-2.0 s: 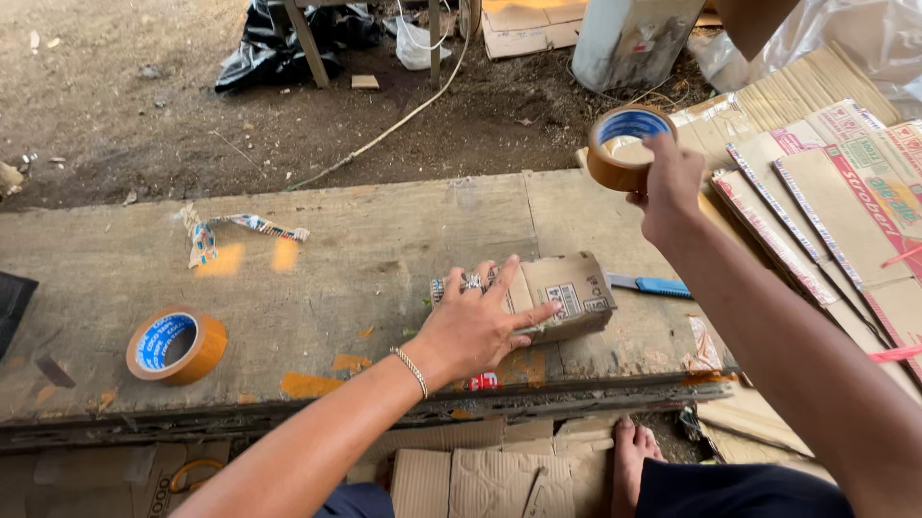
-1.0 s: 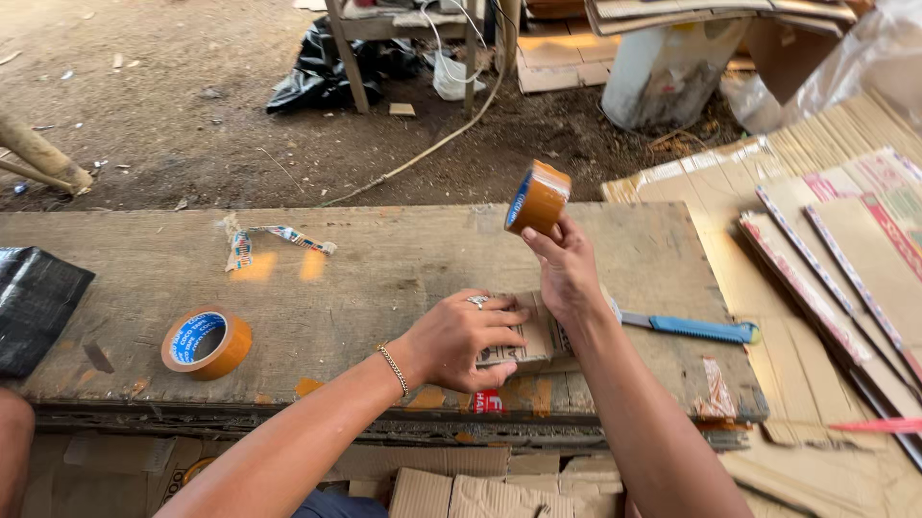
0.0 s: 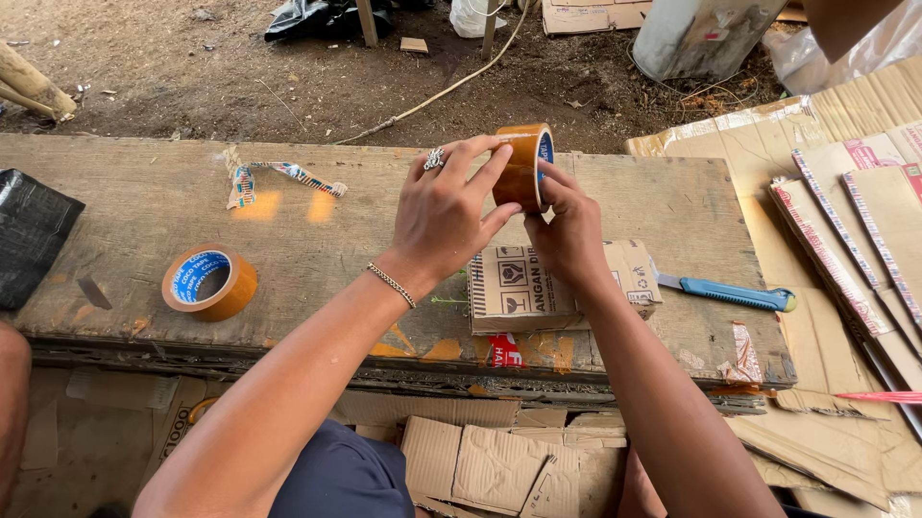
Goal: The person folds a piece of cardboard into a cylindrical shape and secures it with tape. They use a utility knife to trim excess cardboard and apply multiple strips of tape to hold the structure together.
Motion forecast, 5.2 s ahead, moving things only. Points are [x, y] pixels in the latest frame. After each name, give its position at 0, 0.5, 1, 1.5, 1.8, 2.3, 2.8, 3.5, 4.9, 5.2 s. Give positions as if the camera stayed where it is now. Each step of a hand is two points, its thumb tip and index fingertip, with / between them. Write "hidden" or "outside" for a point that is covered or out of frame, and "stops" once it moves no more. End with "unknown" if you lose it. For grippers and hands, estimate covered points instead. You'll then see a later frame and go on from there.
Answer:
brown packing tape roll: [523, 168] [510, 174] [499, 179] [502, 209] [531, 178] [569, 264] [597, 267] [596, 263] [569, 256] [565, 265]
left hand: [513, 215]/[505, 151] [493, 193]/[487, 169] [469, 182]/[464, 176] [461, 172]/[461, 171] [527, 200]/[537, 204] [560, 233]/[567, 231] [566, 230]/[577, 234] [563, 232]/[566, 246] [576, 206]/[551, 216] [560, 224]/[549, 227]
right hand: [529, 213]/[520, 189] [529, 218]/[521, 200] [521, 224]/[517, 205] [651, 174]/[600, 187] [690, 189]/[652, 189] [647, 172]/[633, 195] [687, 239]/[629, 223] [592, 285]/[599, 282] [560, 307]/[567, 283] [556, 309]/[566, 279]

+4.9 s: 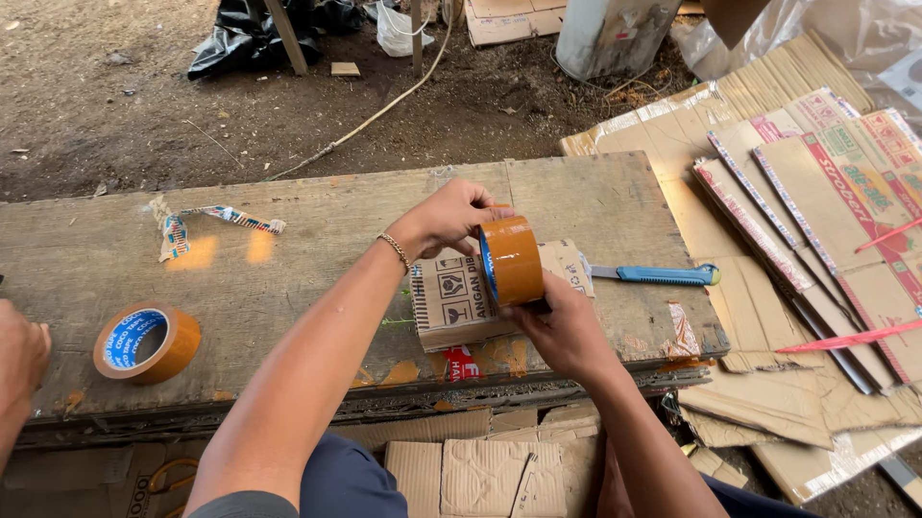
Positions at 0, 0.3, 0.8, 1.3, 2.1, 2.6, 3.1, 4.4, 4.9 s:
brown packing tape roll: [510, 260] [508, 269] [515, 272] [520, 288] [520, 286] [510, 288] [513, 282] [518, 262] [516, 290]
folded printed cardboard wrap: [490, 301] [490, 301] [484, 306] [484, 300] [487, 298] [491, 302] [489, 302] [464, 327] [490, 300]
left hand: [510, 212]/[488, 224] [499, 230]/[490, 234] [499, 216]/[484, 232] [499, 229]/[479, 240] [500, 238]/[482, 257] [500, 263]/[479, 277] [497, 216]/[503, 233] [508, 336]/[468, 241] [499, 335]/[473, 248]
right hand: [507, 311]/[511, 287] [503, 314]/[509, 284] [523, 329]/[522, 281] [502, 330]/[526, 294] [500, 316]/[511, 283] [492, 316]/[502, 288] [491, 311]/[500, 282] [535, 252]/[513, 241] [525, 264]/[500, 280]

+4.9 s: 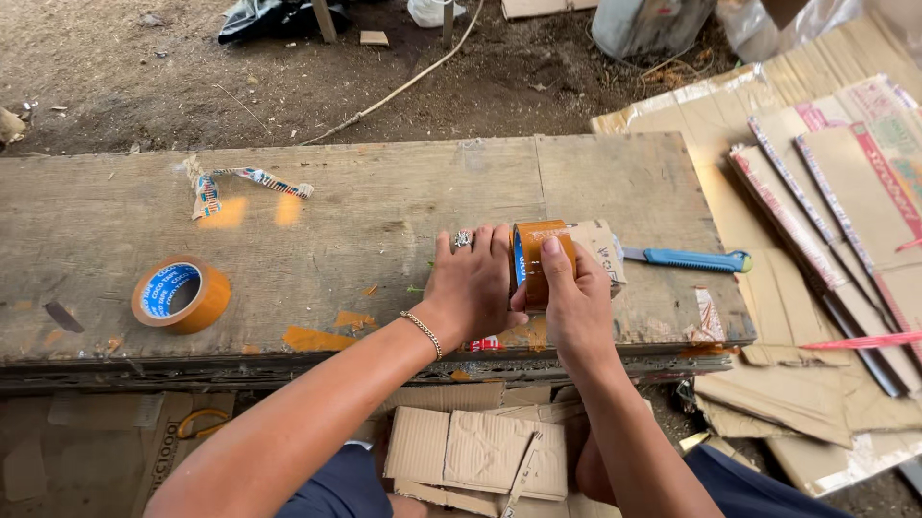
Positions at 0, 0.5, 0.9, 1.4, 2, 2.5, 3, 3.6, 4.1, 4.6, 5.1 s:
brown packing tape roll: [543, 265] [547, 356] [537, 361] [549, 350] [539, 256] [524, 223] [526, 219] [532, 282] [542, 376] [528, 380] [548, 393]
folded printed cardboard wrap: [524, 268] [532, 267] [528, 267] [529, 270] [509, 258] [509, 246] [514, 246] [513, 286] [522, 291] [524, 291] [531, 323]
left hand: [521, 311]/[500, 222] [513, 318]/[498, 223] [513, 310]/[497, 222] [517, 307]/[491, 237] [505, 252]/[498, 228] [505, 299]/[484, 189] [498, 291]/[484, 206] [500, 339]/[487, 235] [508, 341]/[487, 234] [504, 340]/[486, 238] [507, 346]/[487, 304]
right hand: [554, 239]/[527, 254] [559, 321]/[538, 335] [548, 331]/[532, 349] [561, 313]/[541, 334] [540, 211]/[519, 237] [523, 173]/[508, 201] [525, 215]/[520, 215] [535, 268]/[516, 273] [551, 342]/[531, 350] [538, 368]/[522, 368] [564, 349]/[542, 363]

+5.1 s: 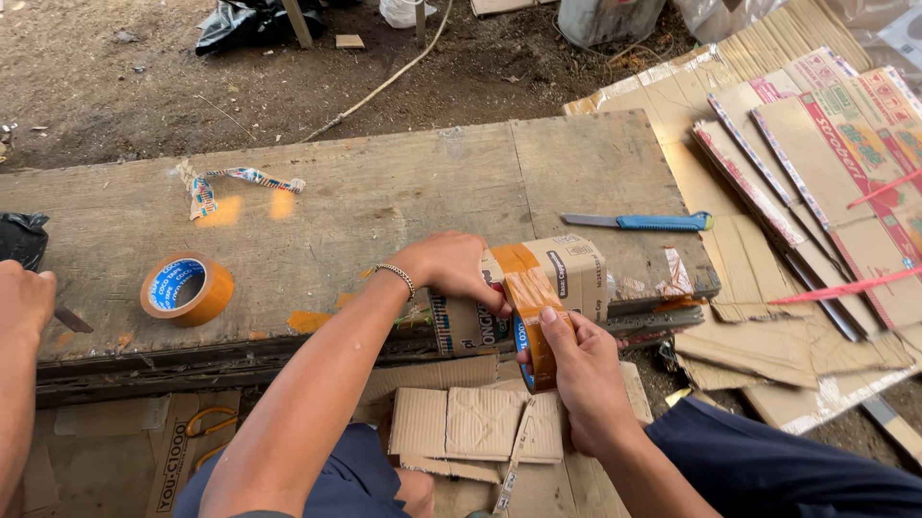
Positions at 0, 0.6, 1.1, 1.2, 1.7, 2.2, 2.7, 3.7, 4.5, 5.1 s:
brown packing tape roll: [537, 354] [520, 259] [523, 248] [529, 256] [531, 329] [519, 340] [533, 322] [527, 308] [537, 344] [520, 265]
folded printed cardboard wrap: [517, 294] [489, 264] [494, 259] [497, 259] [512, 260] [509, 257] [506, 273] [500, 242] [511, 272] [497, 249]
left hand: [497, 315]/[476, 282] [479, 283]/[464, 218] [502, 305]/[471, 217] [503, 304]/[471, 218] [489, 306]/[472, 219] [487, 304]/[468, 224] [488, 290]/[470, 251] [495, 291]/[464, 201] [500, 296]/[465, 250] [487, 238]/[503, 208]
right hand: [549, 312]/[530, 328] [511, 210]/[502, 239] [532, 224]/[515, 233] [536, 237]/[519, 244] [539, 304]/[523, 309] [526, 318]/[517, 329] [538, 285]/[523, 294] [533, 281]/[522, 303] [553, 311]/[532, 332] [529, 248]/[514, 255]

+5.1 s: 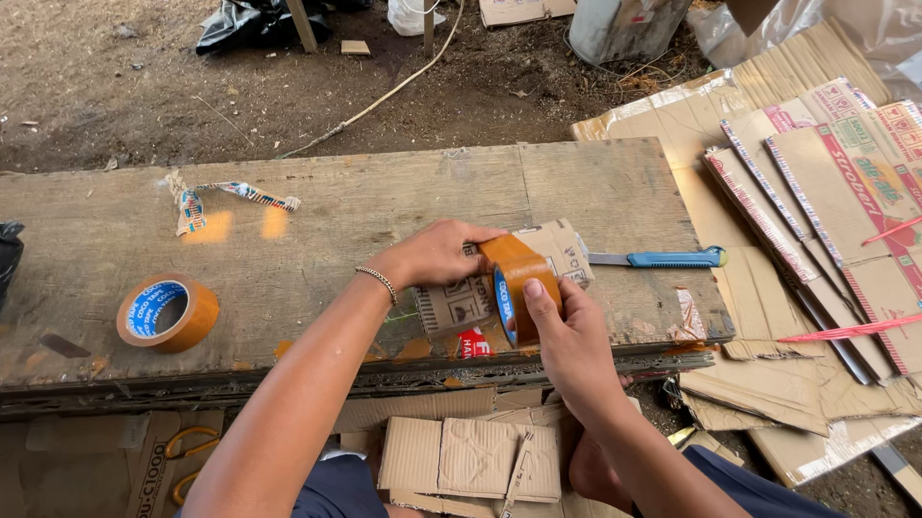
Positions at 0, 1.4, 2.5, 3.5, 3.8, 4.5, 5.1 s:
brown packing tape roll: [524, 301] [534, 351] [531, 342] [519, 297] [516, 278] [526, 371] [526, 321]
folded printed cardboard wrap: [500, 278] [498, 267] [501, 275] [489, 303] [489, 289] [508, 286] [500, 294]
left hand: [490, 267]/[508, 234] [493, 316]/[459, 238] [489, 327]/[465, 227] [485, 316]/[463, 262] [498, 340]/[470, 243] [489, 335]/[468, 257] [488, 294]/[478, 232]
right hand: [535, 285]/[518, 290] [544, 329]/[531, 337] [538, 313]/[524, 322] [520, 245]/[508, 269] [522, 235]/[511, 261] [533, 337]/[526, 352] [539, 277]/[525, 294]

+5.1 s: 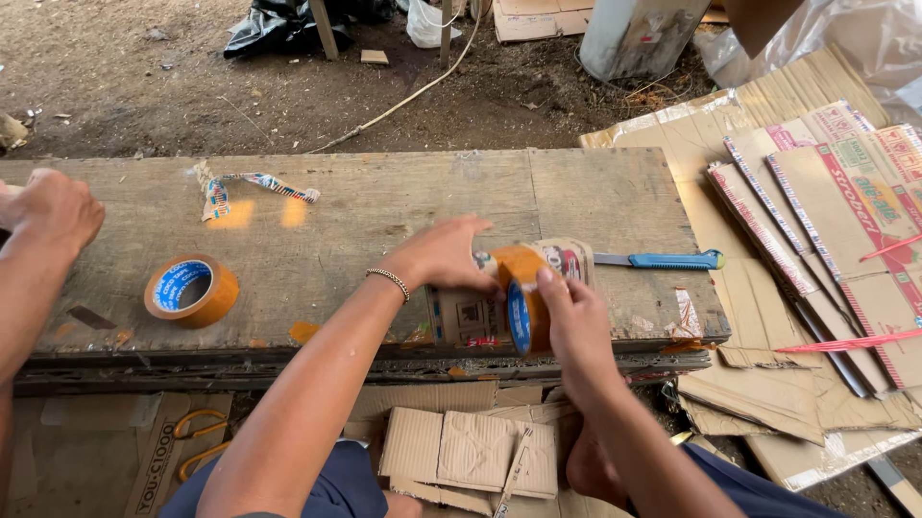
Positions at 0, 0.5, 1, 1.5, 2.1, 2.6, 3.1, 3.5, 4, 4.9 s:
brown packing tape roll: [532, 315] [516, 242] [523, 347] [530, 372] [518, 384] [520, 373] [535, 388] [535, 389] [535, 383] [511, 426]
folded printed cardboard wrap: [507, 291] [494, 268] [507, 272] [518, 286] [518, 287] [518, 287] [518, 287] [518, 287] [518, 287] [503, 284]
blue utility knife: [658, 260] [658, 260] [658, 260] [658, 260] [658, 260] [639, 266] [623, 316] [600, 337] [690, 243] [657, 294]
left hand: [496, 290]/[488, 231] [493, 321]/[474, 218] [481, 317]/[483, 228] [497, 338]/[496, 238] [496, 313]/[557, 298] [507, 361]/[465, 315] [530, 363]/[472, 329] [530, 360]/[477, 325] [532, 348]/[530, 337] [521, 383]/[519, 383]
right hand: [545, 274]/[531, 291] [529, 219]/[514, 236] [527, 311]/[518, 323] [535, 345]/[526, 361] [575, 348]/[564, 359] [660, 284]/[658, 266] [696, 331]/[658, 300] [636, 362]/[598, 322] [723, 275]/[706, 254] [511, 338]/[498, 249]

